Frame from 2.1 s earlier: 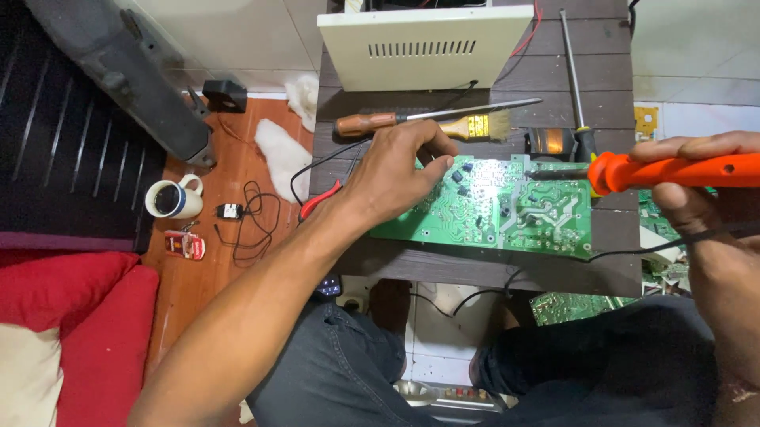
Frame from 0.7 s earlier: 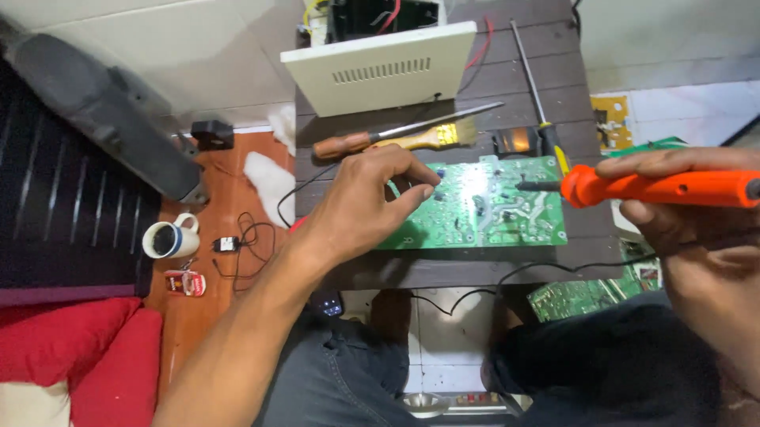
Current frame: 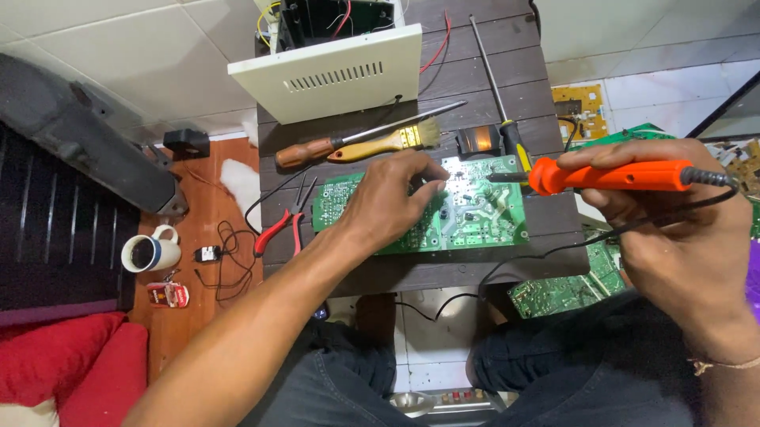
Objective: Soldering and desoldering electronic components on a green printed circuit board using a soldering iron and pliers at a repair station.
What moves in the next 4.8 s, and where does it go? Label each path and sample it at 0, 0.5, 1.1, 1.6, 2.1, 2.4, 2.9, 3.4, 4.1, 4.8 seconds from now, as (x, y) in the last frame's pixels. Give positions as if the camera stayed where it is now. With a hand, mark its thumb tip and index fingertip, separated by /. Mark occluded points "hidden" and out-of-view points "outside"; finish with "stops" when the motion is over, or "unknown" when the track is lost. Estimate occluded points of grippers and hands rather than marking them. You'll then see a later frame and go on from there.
orange soldering iron: (600, 177) (568, 175) (554, 174) (551, 174) (551, 175) (549, 177) (544, 183) (546, 178) (545, 178) (554, 168)
right hand: (608, 199)/(602, 166) (563, 189)/(571, 162) (549, 186)/(560, 161) (547, 190)/(555, 163) (547, 189)/(555, 163) (545, 188)/(552, 164) (538, 190)/(543, 172) (545, 188)/(550, 167) (545, 186)/(543, 166) (546, 166)/(559, 152)

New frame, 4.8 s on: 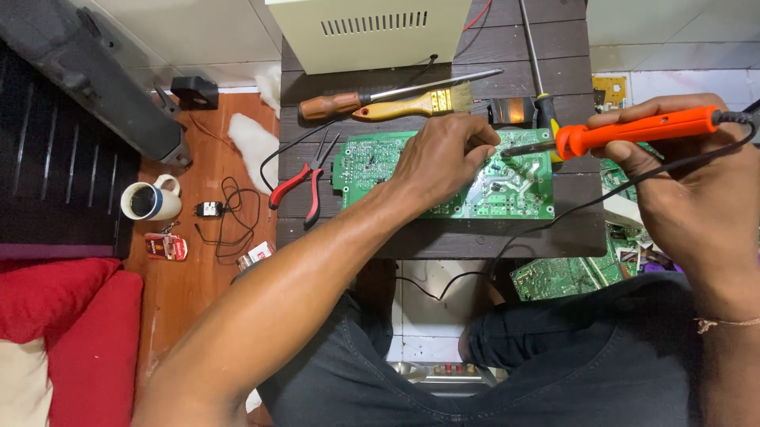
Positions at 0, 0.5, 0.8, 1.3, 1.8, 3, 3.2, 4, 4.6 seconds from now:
right hand: (609, 131)/(627, 116) (611, 139)/(618, 122) (619, 140)/(619, 124) (613, 139)/(616, 126) stops

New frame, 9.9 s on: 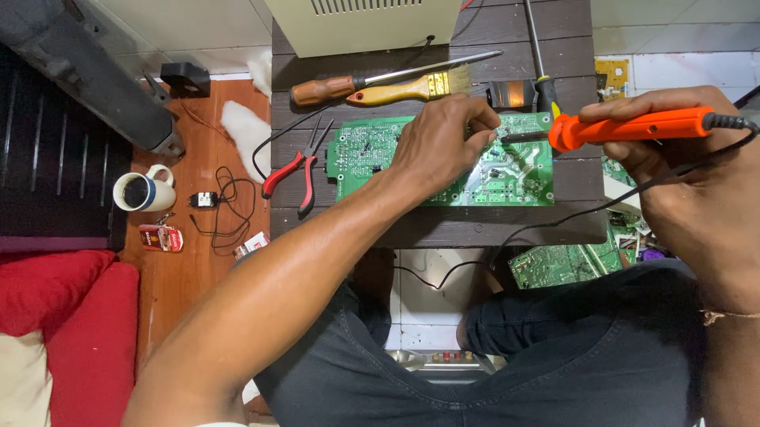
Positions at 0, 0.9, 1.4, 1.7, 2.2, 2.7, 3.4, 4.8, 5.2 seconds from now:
orange soldering iron: (612, 129) (611, 129) (610, 130) (614, 128) (610, 130) (609, 129) (609, 130) (628, 126) (637, 123)
right hand: (609, 129)/(620, 112) (607, 128)/(620, 114) (605, 130)/(613, 113) (610, 123)/(622, 112) (606, 130)/(615, 113) (609, 127)/(617, 111) (604, 129)/(615, 113) (623, 124)/(640, 109) (630, 116)/(648, 106)

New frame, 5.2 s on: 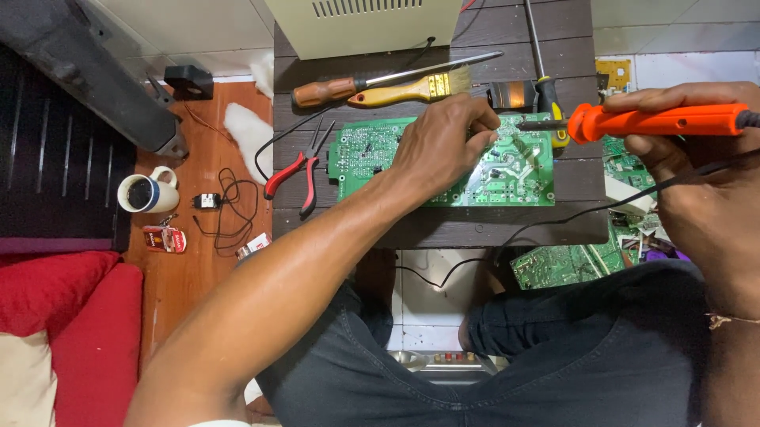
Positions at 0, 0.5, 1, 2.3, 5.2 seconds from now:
orange soldering iron: (636, 122) (636, 123) (625, 127) (630, 125) (666, 108)
left hand: (494, 135)/(490, 130) (493, 135)/(490, 131) (491, 127)/(490, 129) (492, 133)/(489, 134) outside
right hand: (629, 116)/(646, 106) (629, 117)/(648, 103) (623, 126)/(628, 112) (632, 121)/(638, 108) (701, 119)/(685, 84)

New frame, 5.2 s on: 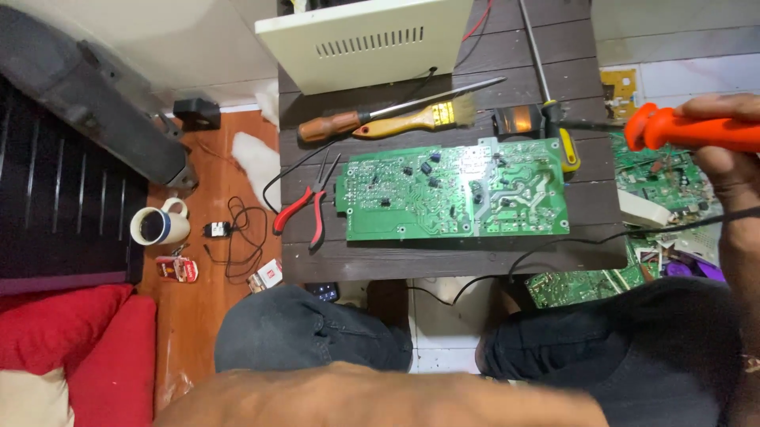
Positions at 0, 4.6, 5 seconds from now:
orange soldering iron: (683, 129) (696, 106) (698, 114)
long green printed circuit board: (452, 192) (453, 211) (454, 209)
left hand: outside (406, 149)/(388, 146) (396, 153)/(393, 157)
right hand: (721, 141)/(701, 104) (723, 116)/(714, 82) (708, 116)/(718, 84)

